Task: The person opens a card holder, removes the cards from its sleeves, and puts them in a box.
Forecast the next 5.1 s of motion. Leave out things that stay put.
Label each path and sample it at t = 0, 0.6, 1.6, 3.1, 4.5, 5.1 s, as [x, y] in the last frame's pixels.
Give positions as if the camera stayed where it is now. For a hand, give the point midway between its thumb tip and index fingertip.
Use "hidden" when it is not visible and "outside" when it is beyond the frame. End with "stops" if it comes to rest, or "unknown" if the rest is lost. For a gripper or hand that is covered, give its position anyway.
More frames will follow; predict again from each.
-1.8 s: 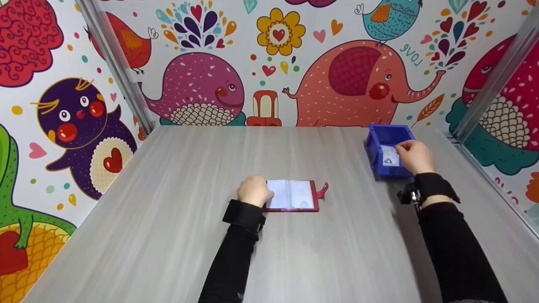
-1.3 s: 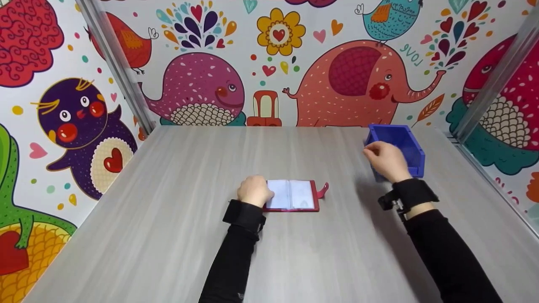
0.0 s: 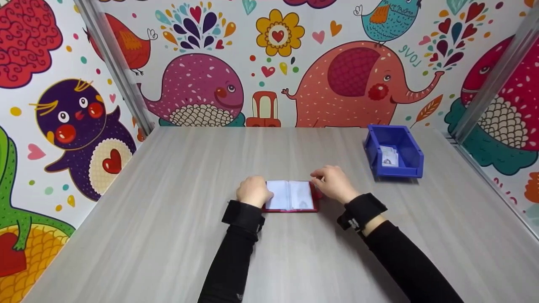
left hand: [266, 196] [267, 196] [267, 197] [275, 193] [294, 207] [287, 204]
right hand: [312, 182] [309, 190] [308, 194] [301, 199] stops

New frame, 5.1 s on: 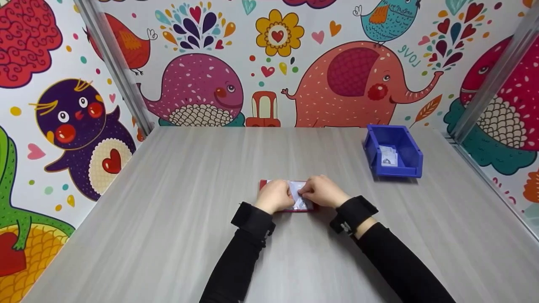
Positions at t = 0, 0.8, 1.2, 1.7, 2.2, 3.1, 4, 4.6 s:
clear plastic card holder sleeve: [296, 195] [292, 191] [282, 193] [277, 191] [277, 193] [278, 195] [277, 195] hidden
left hand: [287, 204] [282, 199] [271, 197] [267, 196] [264, 199] [263, 200] [265, 198] [283, 198]
right hand: [302, 199] [305, 187] [306, 190] [308, 193] [308, 197] stops

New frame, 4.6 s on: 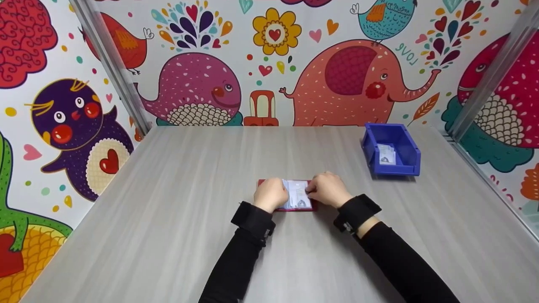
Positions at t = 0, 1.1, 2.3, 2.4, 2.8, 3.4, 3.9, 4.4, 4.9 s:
white ID card: [298, 194] [298, 194] [298, 194] [298, 194] [296, 193] [294, 193] [290, 193] [286, 192] [282, 190]
left hand: [281, 197] [283, 201] [285, 198] [285, 198] [284, 198] [281, 197] [277, 198] [274, 196] [270, 195]

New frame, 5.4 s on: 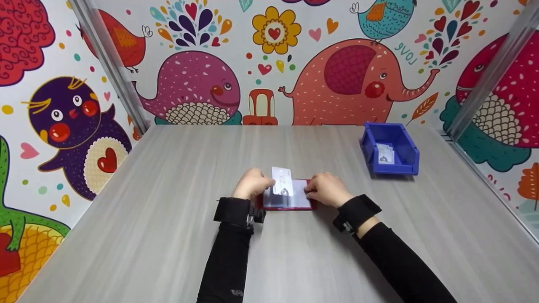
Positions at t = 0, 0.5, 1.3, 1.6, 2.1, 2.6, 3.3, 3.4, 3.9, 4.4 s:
white ID card: [282, 181] [287, 174] [293, 174] [295, 176] [298, 178] [301, 174] [331, 166] [335, 165] [358, 160] [382, 151]
left hand: [269, 188] [271, 183] [278, 183] [279, 184] [283, 186] [285, 184] [266, 187] [264, 189] [261, 194] [261, 195]
right hand: [305, 197] [306, 193] [305, 184] [304, 186] [307, 187] [311, 182] [340, 175] [345, 174] [366, 168] [390, 158]

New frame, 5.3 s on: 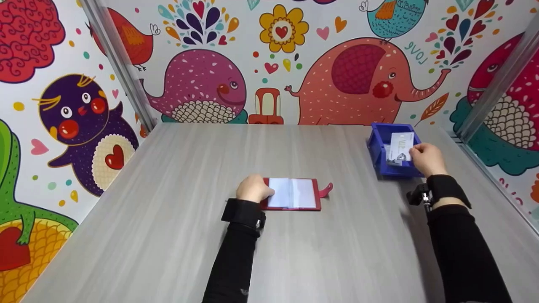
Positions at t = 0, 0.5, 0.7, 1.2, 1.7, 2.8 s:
white ID card: [401, 146] [393, 155] stops
right hand: [412, 153] [407, 151] [406, 150] [388, 151] [357, 159] unknown

